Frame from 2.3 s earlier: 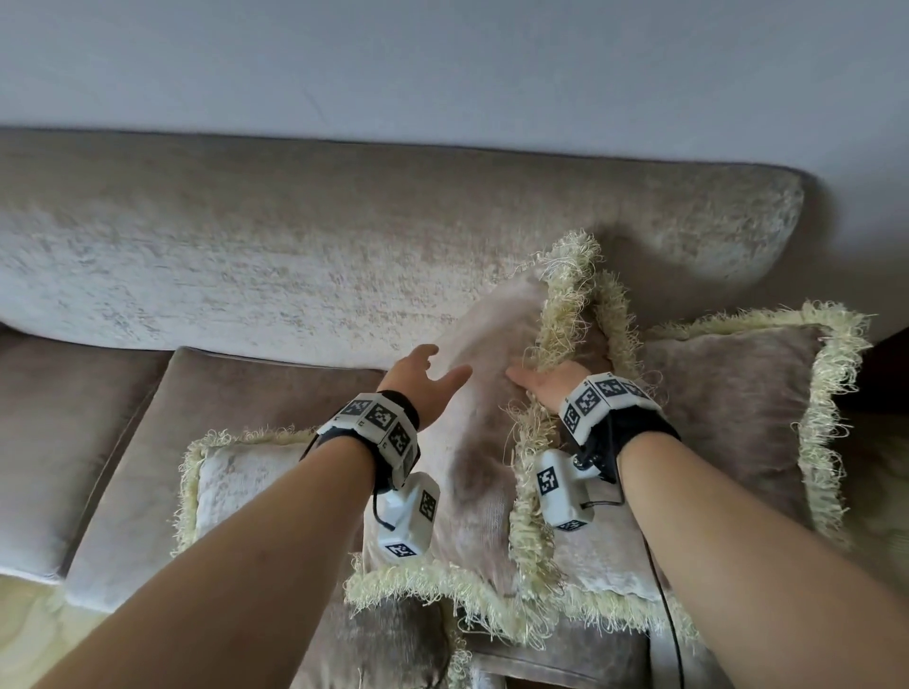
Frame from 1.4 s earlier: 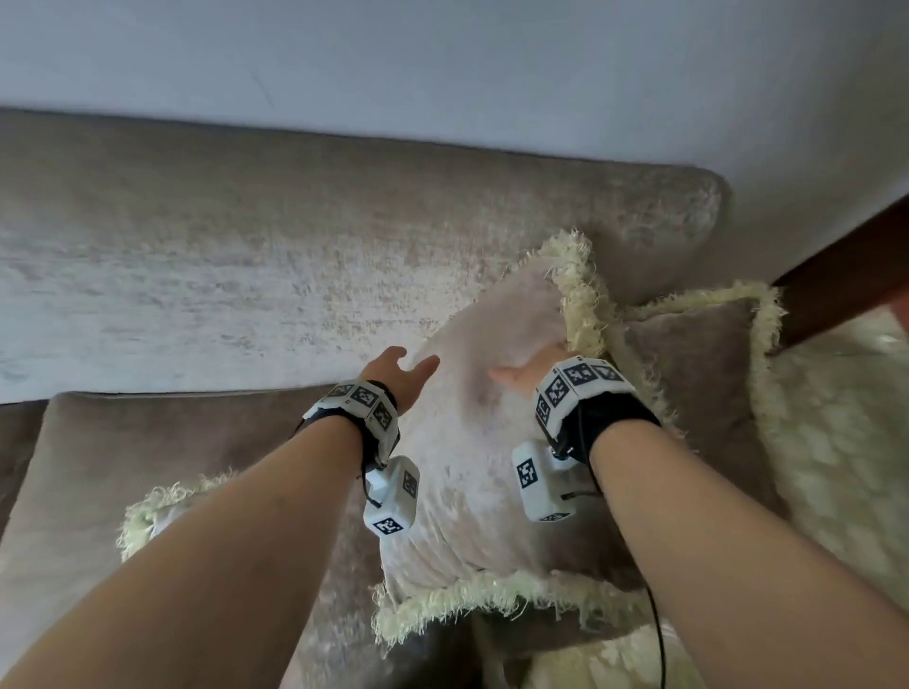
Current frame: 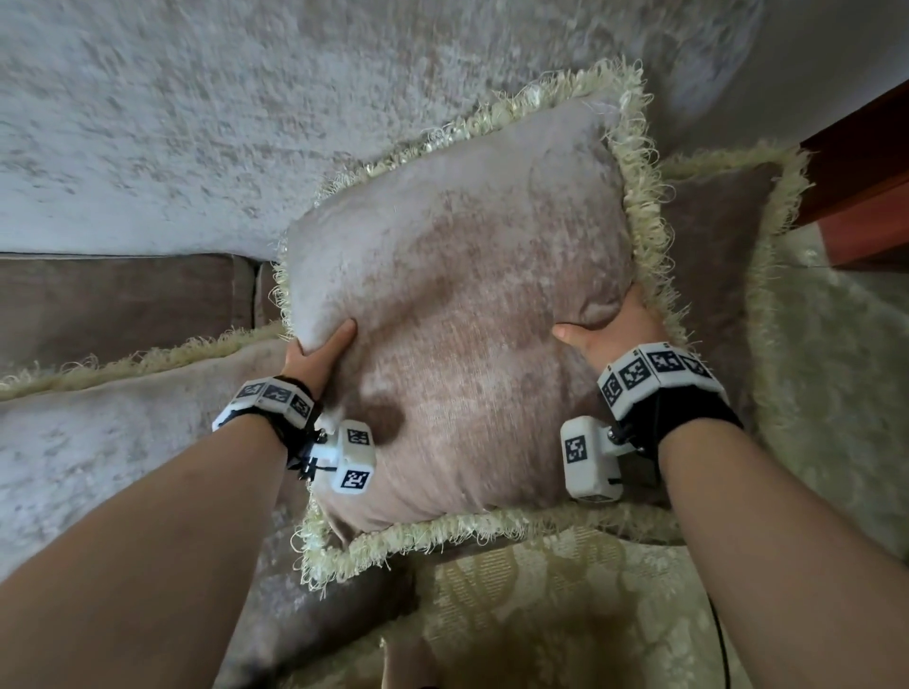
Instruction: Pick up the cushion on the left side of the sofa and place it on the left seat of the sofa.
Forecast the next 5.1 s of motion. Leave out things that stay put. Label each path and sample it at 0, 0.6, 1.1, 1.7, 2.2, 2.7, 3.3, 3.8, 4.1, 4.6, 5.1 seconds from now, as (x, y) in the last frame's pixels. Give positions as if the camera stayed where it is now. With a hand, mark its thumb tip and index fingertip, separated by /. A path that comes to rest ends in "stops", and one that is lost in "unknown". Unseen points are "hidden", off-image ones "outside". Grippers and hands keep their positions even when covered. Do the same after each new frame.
beige fringed velvet cushion: (469, 327) (452, 323) (185, 123) hidden hidden hidden hidden hidden hidden hidden hidden
left hand: (358, 313)/(325, 339) (301, 283)/(306, 327) outside unknown
right hand: (549, 326)/(629, 286) (560, 280)/(607, 293) (462, 54)/(514, 153) unknown

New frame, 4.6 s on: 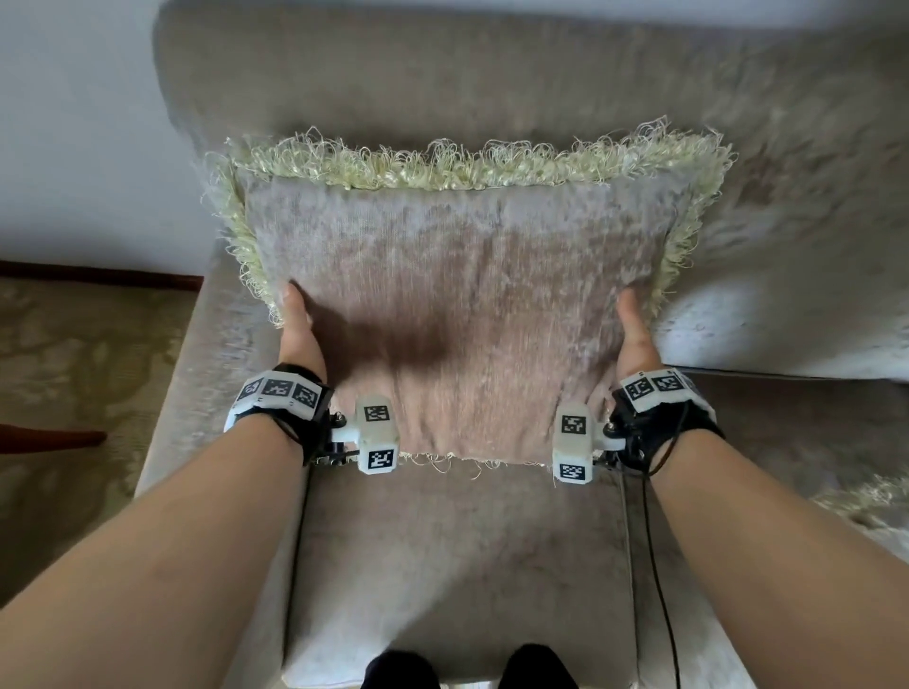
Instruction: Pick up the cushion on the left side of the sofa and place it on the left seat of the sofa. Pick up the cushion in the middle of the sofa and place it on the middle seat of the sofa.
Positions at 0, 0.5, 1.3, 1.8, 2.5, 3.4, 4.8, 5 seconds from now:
beige fringed velvet cushion: (469, 315) (470, 316) (476, 323) (473, 316) (474, 310) (472, 298) (442, 289) (442, 289)
left hand: (267, 274)/(299, 323) (310, 260)/(299, 321) (309, 224)/(265, 238) (353, 171)/(306, 188) (341, 312)/(322, 318) (353, 307)/(314, 325) unknown
right hand: (620, 277)/(609, 325) (602, 281)/(610, 317) (650, 255)/(675, 272) (634, 193)/(645, 214) (607, 335)/(607, 351) (607, 319)/(585, 359) unknown

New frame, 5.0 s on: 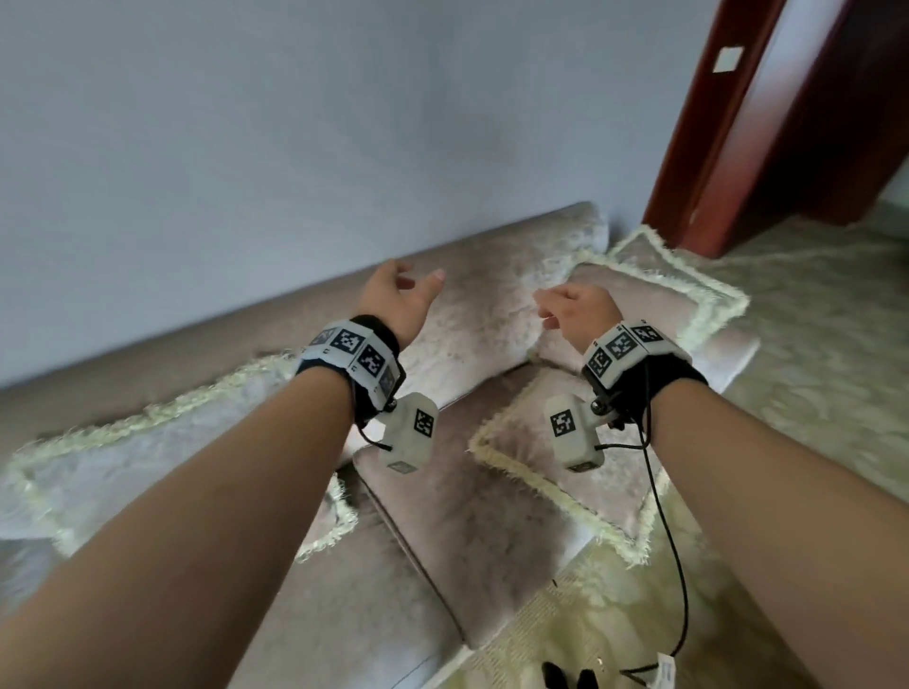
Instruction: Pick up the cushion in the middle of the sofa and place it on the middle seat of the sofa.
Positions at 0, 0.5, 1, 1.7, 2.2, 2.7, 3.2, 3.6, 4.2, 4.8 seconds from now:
beige fringed velvet cushion: (575, 455) (575, 455) (575, 455) (575, 455) (575, 455) (575, 455) (570, 476) (570, 475) (572, 461) (511, 384)
left hand: (438, 265)/(412, 262) (686, 264)/(651, 261) (677, 218)/(649, 221) (591, 225)/(567, 235) (550, 340)/(529, 359) (545, 419)/(524, 441) (542, 440)/(526, 480) (542, 441)/(529, 484) (545, 430)/(541, 458) (509, 348)/(508, 378)
right hand: (536, 291)/(536, 312) (754, 271)/(752, 293) (736, 230)/(734, 241) (633, 229)/(635, 242) (588, 312)/(589, 320) (589, 372)/(590, 372) (585, 388)/(597, 385) (589, 385)/(608, 390) (591, 367)/(608, 376) (573, 287)/(578, 300)

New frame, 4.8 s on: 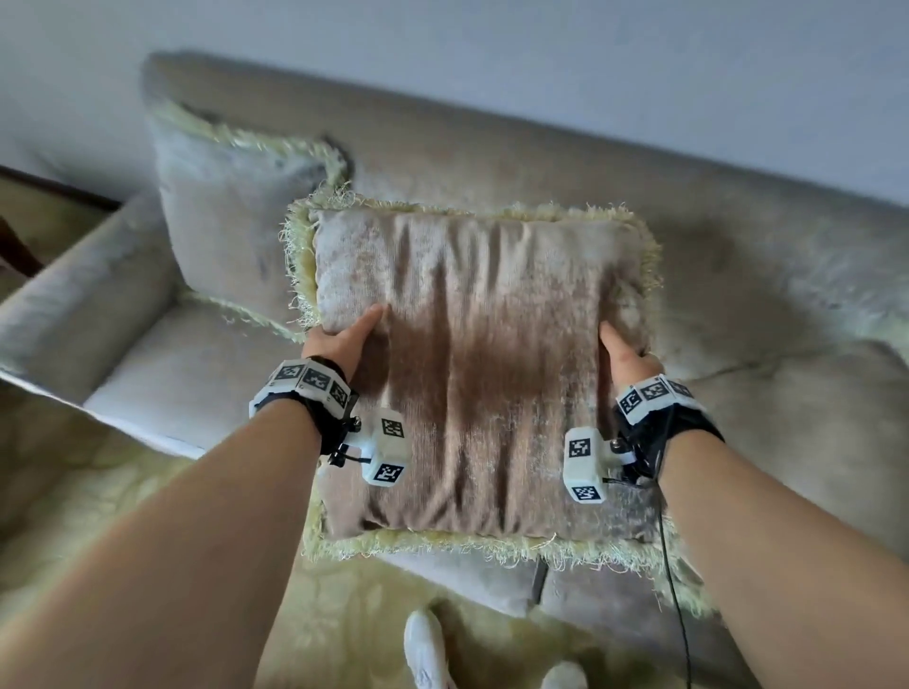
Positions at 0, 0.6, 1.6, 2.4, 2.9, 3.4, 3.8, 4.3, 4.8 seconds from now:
beige fringed velvet cushion: (483, 372) (463, 212) (433, 133) (459, 254) (468, 285) (469, 283) (467, 283) (475, 284) (467, 275)
left hand: (377, 303)/(354, 335) (318, 119)/(288, 148) outside/(298, 104) (375, 182)/(370, 221) (388, 219)/(378, 259) (404, 209)/(382, 253) (400, 215)/(377, 252) (406, 214)/(385, 244) (409, 193)/(382, 213)
right hand: (605, 320)/(637, 357) (658, 111)/(697, 185) (579, 48)/(623, 144) (542, 230)/(560, 272) (533, 261)/(545, 311) (531, 258)/(540, 288) (534, 262)/(549, 290) (550, 260)/(563, 297) (550, 220)/(573, 251)

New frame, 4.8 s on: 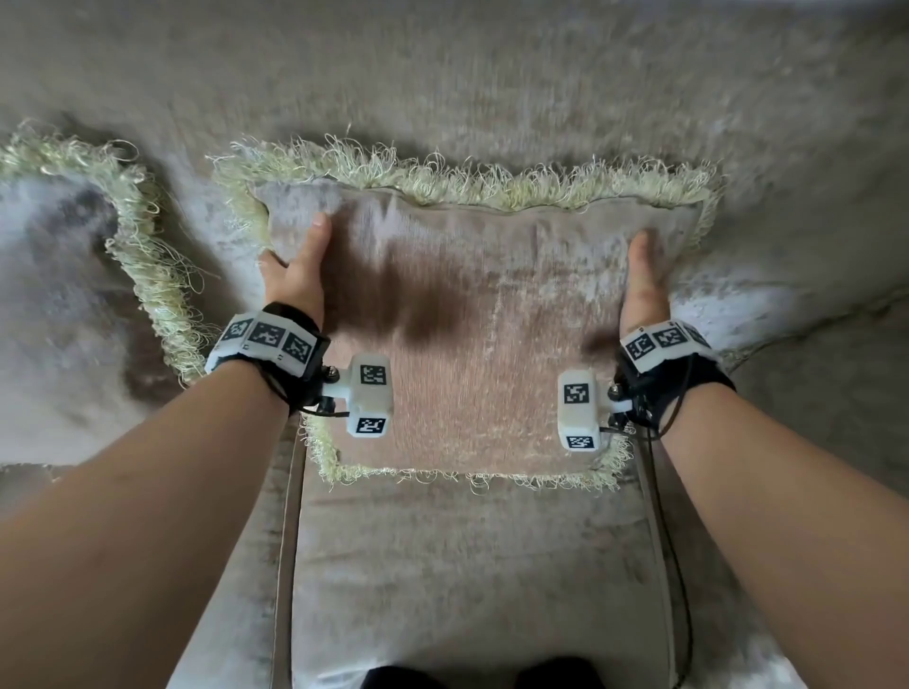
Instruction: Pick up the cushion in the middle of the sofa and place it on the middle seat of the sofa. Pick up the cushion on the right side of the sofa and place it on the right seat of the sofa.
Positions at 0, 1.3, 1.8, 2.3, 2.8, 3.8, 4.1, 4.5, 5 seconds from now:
beige fringed velvet cushion: (472, 327) (468, 322) (463, 321) (470, 329) (443, 335) stops
left hand: (316, 212)/(270, 254) (342, 215)/(253, 238) (348, 251)/(260, 234) (296, 271)/(238, 267) unknown
right hand: (642, 214)/(646, 240) (629, 212)/(647, 234) (608, 244)/(651, 240) (627, 260)/(670, 257) unknown

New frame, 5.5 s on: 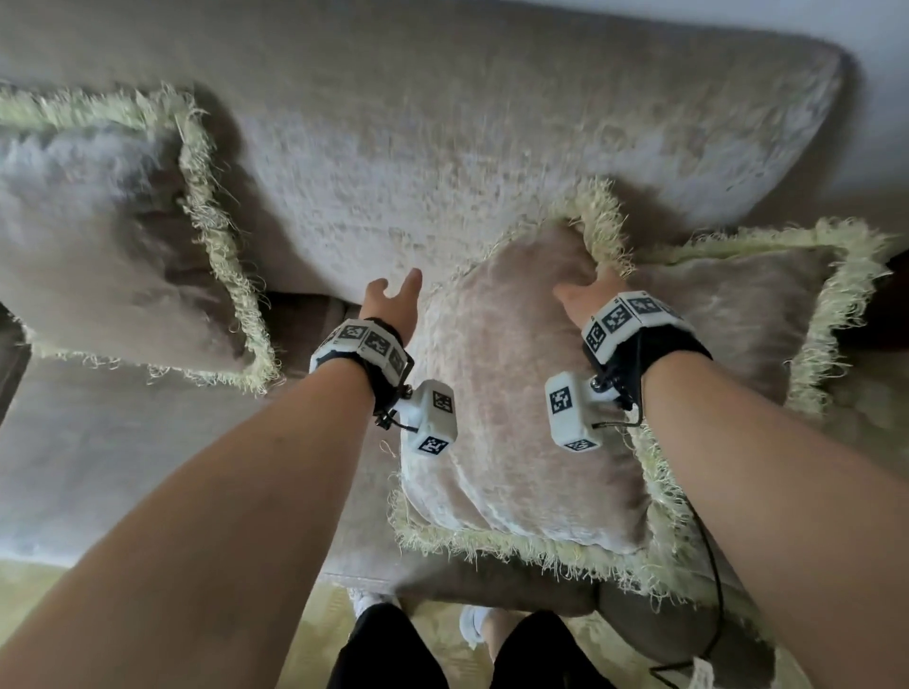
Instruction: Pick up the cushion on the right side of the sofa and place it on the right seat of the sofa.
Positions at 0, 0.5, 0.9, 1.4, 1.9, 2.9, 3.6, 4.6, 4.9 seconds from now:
beige fringed velvet cushion: (525, 391) (543, 392) (548, 386) (549, 385) (551, 383) (457, 182) (398, 130) (428, 282) (439, 278)
left hand: (414, 268)/(382, 281) (435, 321)/(402, 345) (432, 356)/(402, 383) (428, 354)/(435, 403) (429, 354)/(435, 395) (269, 110)/(273, 154) outside/(134, 95) (296, 201)/(307, 248) (316, 196)/(305, 248)
right hand: (561, 289)/(603, 273) (528, 309)/(613, 305) (544, 313)/(607, 315) (536, 314)/(612, 313) (561, 327)/(633, 313) (664, 41)/(674, 157) outside/(642, 54) (500, 214)/(537, 263) (503, 225)/(542, 249)

